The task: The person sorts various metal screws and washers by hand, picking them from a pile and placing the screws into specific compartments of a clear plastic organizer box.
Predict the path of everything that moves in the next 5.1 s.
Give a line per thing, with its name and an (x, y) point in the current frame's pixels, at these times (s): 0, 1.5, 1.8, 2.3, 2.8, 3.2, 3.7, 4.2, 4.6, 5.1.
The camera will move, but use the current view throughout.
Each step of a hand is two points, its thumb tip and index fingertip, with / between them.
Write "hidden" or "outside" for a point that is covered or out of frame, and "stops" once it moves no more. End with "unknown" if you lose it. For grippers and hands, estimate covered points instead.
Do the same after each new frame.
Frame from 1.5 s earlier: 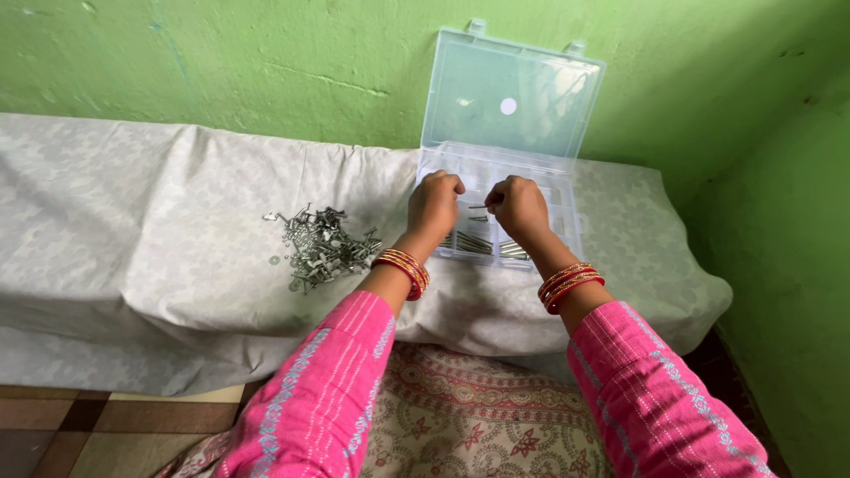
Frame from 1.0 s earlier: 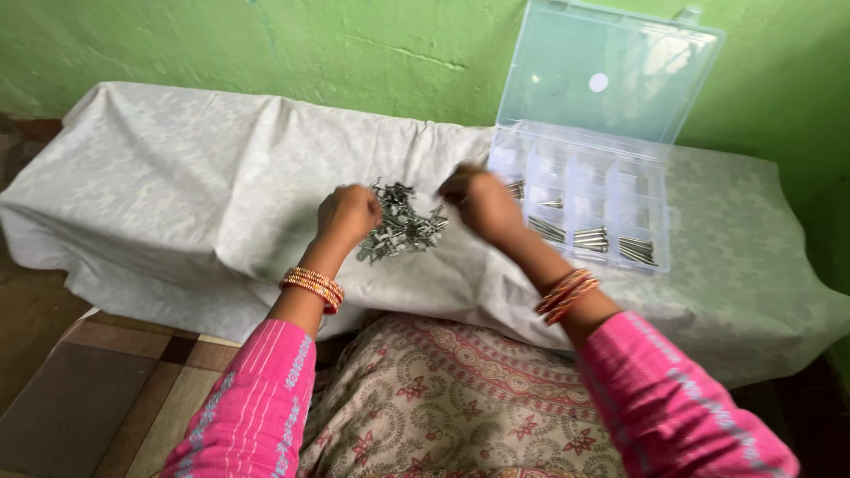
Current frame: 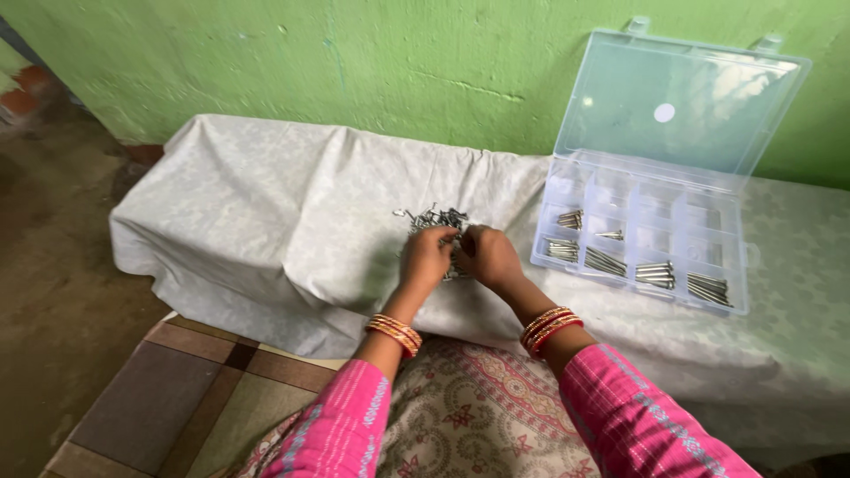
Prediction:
silver screw: hidden (477, 221) (513, 195) (626, 195) (625, 221) (577, 217) hidden hidden hidden hidden
silver screw: hidden (493, 207) (525, 194) (637, 201) (636, 221) (609, 234) (609, 234) hidden hidden hidden
silver screw: hidden hidden hidden hidden hidden hidden hidden (464, 227) (499, 197) (589, 194)
left hand: (449, 243)/(454, 232) (475, 222)/(478, 218) (512, 198)/(516, 196) (616, 194)/(615, 196) (618, 208)/(620, 211) (531, 202)/(533, 203) (445, 247)/(448, 238) (457, 235)/(465, 225) (499, 200)/(502, 196) (586, 189)/(577, 199)
right hand: (460, 256)/(468, 247) (494, 209)/(493, 204) (530, 199)/(520, 188) (642, 197)/(637, 196) (637, 225)/(638, 219) (618, 215)/(610, 206) (471, 259)/(466, 241) (483, 241)/(471, 227) (508, 198)/(506, 190) (595, 192)/(591, 193)

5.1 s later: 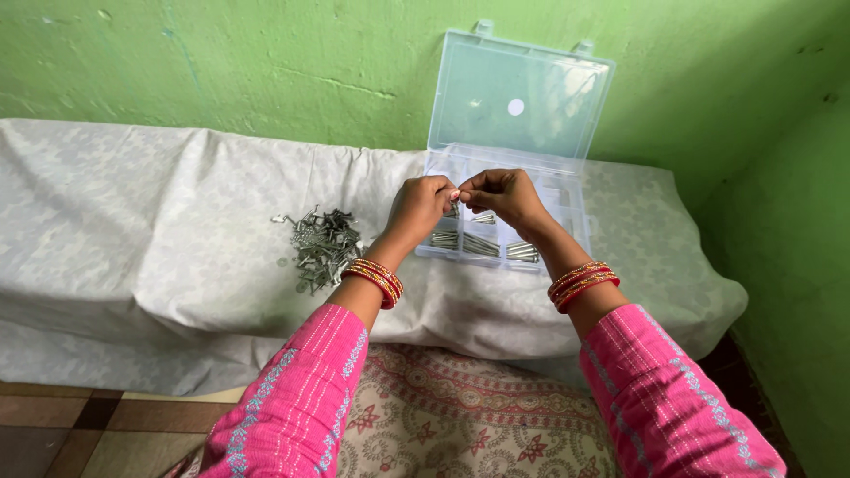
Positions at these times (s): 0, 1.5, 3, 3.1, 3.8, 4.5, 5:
silver screw: (460, 194) (479, 221) hidden hidden hidden hidden hidden
left hand: (457, 190)/(451, 200) (333, 227)/(327, 216) (346, 240)/(348, 229) (347, 238)/(348, 231) (354, 238)/(355, 230) (349, 236)/(352, 227) (344, 230)/(346, 227)
right hand: (464, 192)/(461, 193) (371, 238)/(360, 233) (368, 243)/(358, 231) (369, 244)/(359, 230) (365, 240)/(367, 233) stops

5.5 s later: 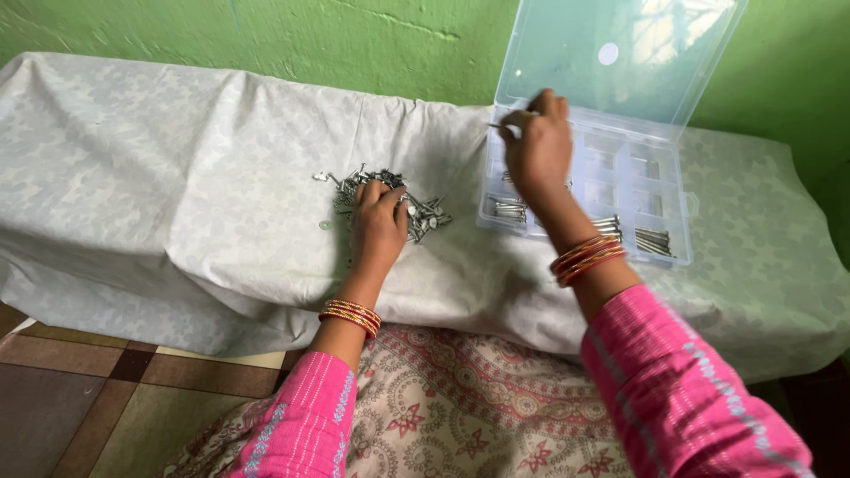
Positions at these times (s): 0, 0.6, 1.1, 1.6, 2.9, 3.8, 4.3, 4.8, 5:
small dark screw: hidden hidden hidden hidden hidden hidden (390, 188) (424, 145) (497, 120)
left hand: (404, 203)/(403, 189) (402, 203)/(400, 185) (396, 203)/(398, 190) (389, 192)/(391, 188) (386, 197)/(386, 194) (383, 197)/(385, 190) (384, 193)/(383, 191) (383, 180)/(383, 197) (381, 180)/(385, 196)
right hand: (498, 129)/(502, 120) (420, 191)/(408, 187) (411, 202)/(414, 194) (402, 197)/(404, 186) (400, 196)/(398, 187) (399, 197)/(398, 190) (398, 197)/(397, 190) (428, 158)/(429, 141) (508, 124)/(508, 119)

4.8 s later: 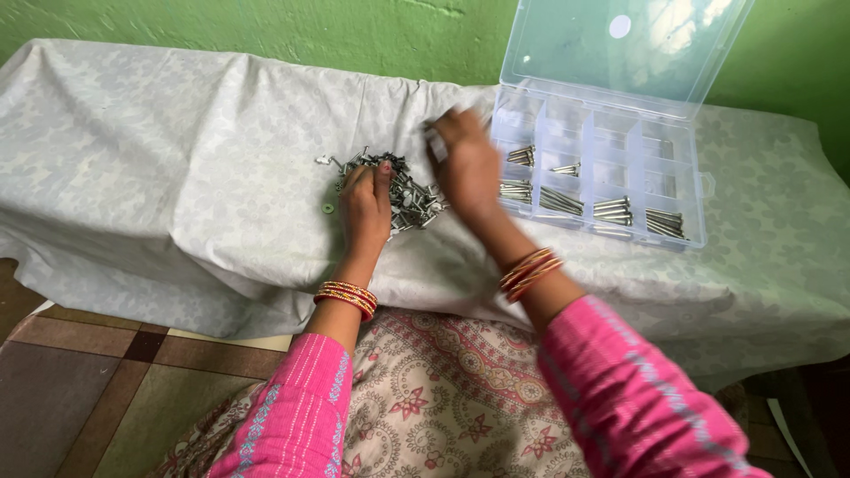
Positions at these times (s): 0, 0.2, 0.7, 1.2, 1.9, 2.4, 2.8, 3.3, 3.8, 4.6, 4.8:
small dark screw: (428, 127) (503, 102) hidden hidden hidden hidden hidden hidden hidden hidden hidden
small dark screw: hidden hidden hidden hidden hidden hidden hidden hidden (396, 180) (524, 119) (523, 121)
left hand: (386, 164)/(387, 182) (384, 164)/(389, 181) (380, 164)/(382, 183) (382, 164)/(384, 175) (392, 179)/(390, 164) (394, 181)/(395, 170) (390, 180)/(392, 174) (390, 184)/(389, 179) stops
right hand: (432, 141)/(432, 123) (514, 106)/(514, 102) (416, 189)/(405, 181) (411, 203)/(407, 188) (409, 176)/(406, 165) (405, 172)/(409, 171) (406, 182)/(405, 171) (402, 186)/(400, 176) (405, 182)/(403, 176) (531, 120)/(535, 112) (517, 115)/(517, 107)

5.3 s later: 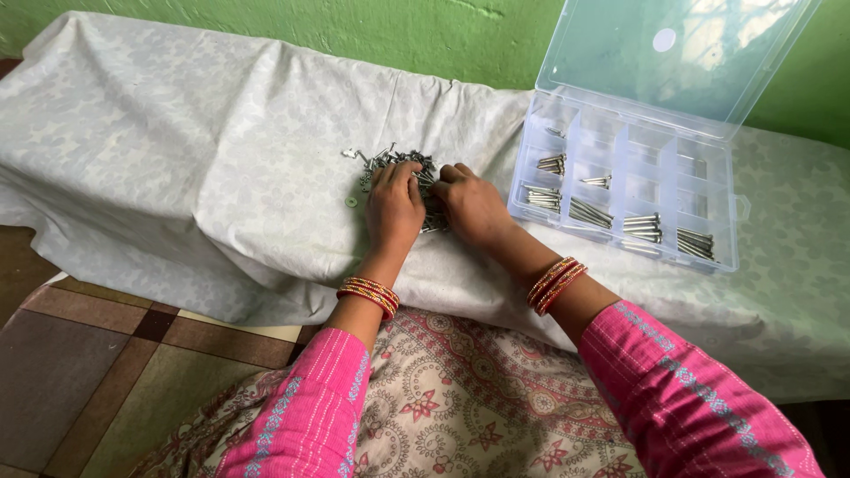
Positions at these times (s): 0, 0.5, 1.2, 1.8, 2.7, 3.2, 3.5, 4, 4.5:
left hand: (412, 177)/(416, 166) (429, 192)/(427, 179) (426, 187)/(427, 176) (422, 185)/(425, 176) (426, 185)/(426, 181) (418, 187)/(424, 180) (416, 190)/(421, 181) (413, 189)/(415, 181) (427, 176)/(388, 143)
right hand: (443, 202)/(433, 194) (446, 193)/(444, 182) (442, 185)/(437, 176) (449, 187)/(437, 171) (446, 187)/(443, 179) (446, 194)/(441, 186) (446, 190)/(441, 182) (433, 194)/(431, 182) (442, 187)/(439, 171)

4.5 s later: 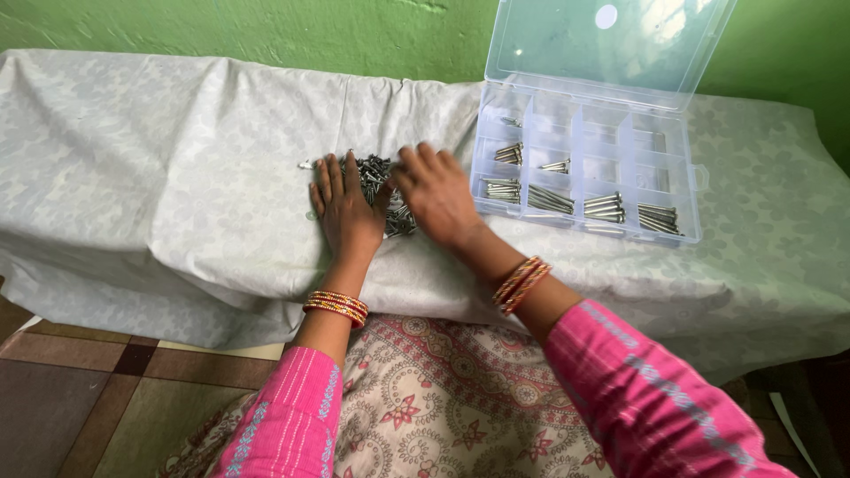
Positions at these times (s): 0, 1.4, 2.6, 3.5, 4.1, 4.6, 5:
short silver screw: hidden hidden hidden hidden (484, 114) (567, 136) (572, 149)
left hand: (391, 179)/(348, 150) (369, 170)/(363, 134) (386, 184)/(384, 170) (381, 188)/(381, 180) (474, 111)/(475, 114) (561, 135)/(552, 130) (519, 113)/(509, 110)
right hand: (404, 189)/(400, 174) (415, 202)/(386, 180) (399, 178)/(399, 170) (411, 192)/(400, 176) (496, 122)/(487, 119) (580, 143)/(581, 132) (584, 149)/(587, 141)

